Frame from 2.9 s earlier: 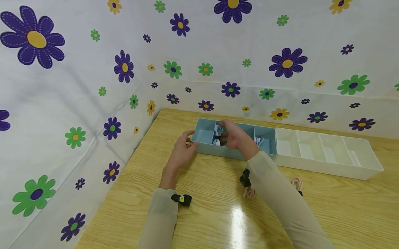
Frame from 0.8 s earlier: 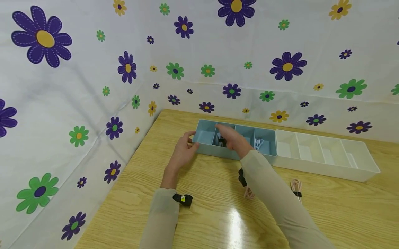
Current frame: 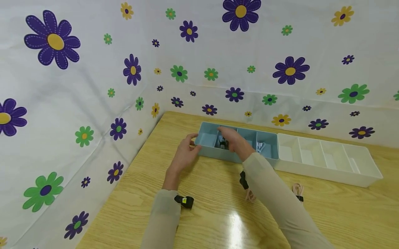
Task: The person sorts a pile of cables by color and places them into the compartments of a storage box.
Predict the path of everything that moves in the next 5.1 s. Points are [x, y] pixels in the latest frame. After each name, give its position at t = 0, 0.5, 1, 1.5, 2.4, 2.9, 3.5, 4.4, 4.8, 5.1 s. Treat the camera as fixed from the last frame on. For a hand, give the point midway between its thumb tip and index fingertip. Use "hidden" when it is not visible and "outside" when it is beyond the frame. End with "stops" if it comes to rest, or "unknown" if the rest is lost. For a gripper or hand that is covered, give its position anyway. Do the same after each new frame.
right hand: [212, 128] [214, 124] [223, 120] [225, 122] [249, 130] [258, 138] [269, 150] [287, 162] [290, 166] [295, 166]

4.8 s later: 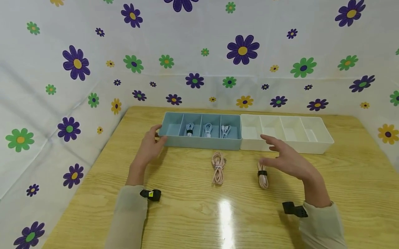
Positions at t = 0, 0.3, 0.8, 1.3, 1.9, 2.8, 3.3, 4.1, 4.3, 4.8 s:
right hand: [250, 146] [254, 146] [258, 150] [256, 157] [250, 162] [247, 166] [246, 167] [249, 169] [250, 167] [251, 164]

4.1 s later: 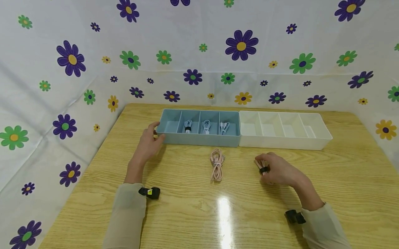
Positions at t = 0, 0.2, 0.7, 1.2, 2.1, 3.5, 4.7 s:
pink coiled cable with black strap: [264, 169] [264, 168] [264, 166] [263, 162] [269, 151] [265, 151] [261, 132]
right hand: [247, 166] [248, 164] [250, 161] [251, 156] [259, 141] [255, 142] [248, 126]

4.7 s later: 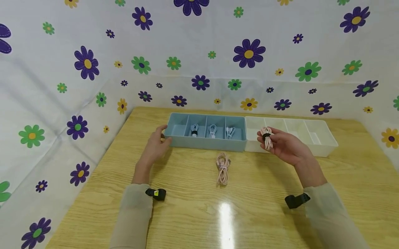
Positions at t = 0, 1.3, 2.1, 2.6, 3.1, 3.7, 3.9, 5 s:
pink coiled cable with black strap: [267, 137] [262, 124] [258, 126] [255, 128] [252, 130] [251, 130] [251, 131] [250, 133]
right hand: [254, 131] [257, 110] [250, 112] [245, 115] [242, 117] [240, 117] [240, 117] [239, 121]

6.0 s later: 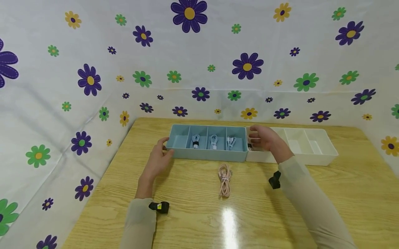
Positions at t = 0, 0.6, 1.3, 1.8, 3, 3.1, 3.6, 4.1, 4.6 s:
right hand: [242, 128] [250, 124] [258, 127] [258, 132] [261, 138] [262, 139] [259, 142] [254, 145] [246, 150]

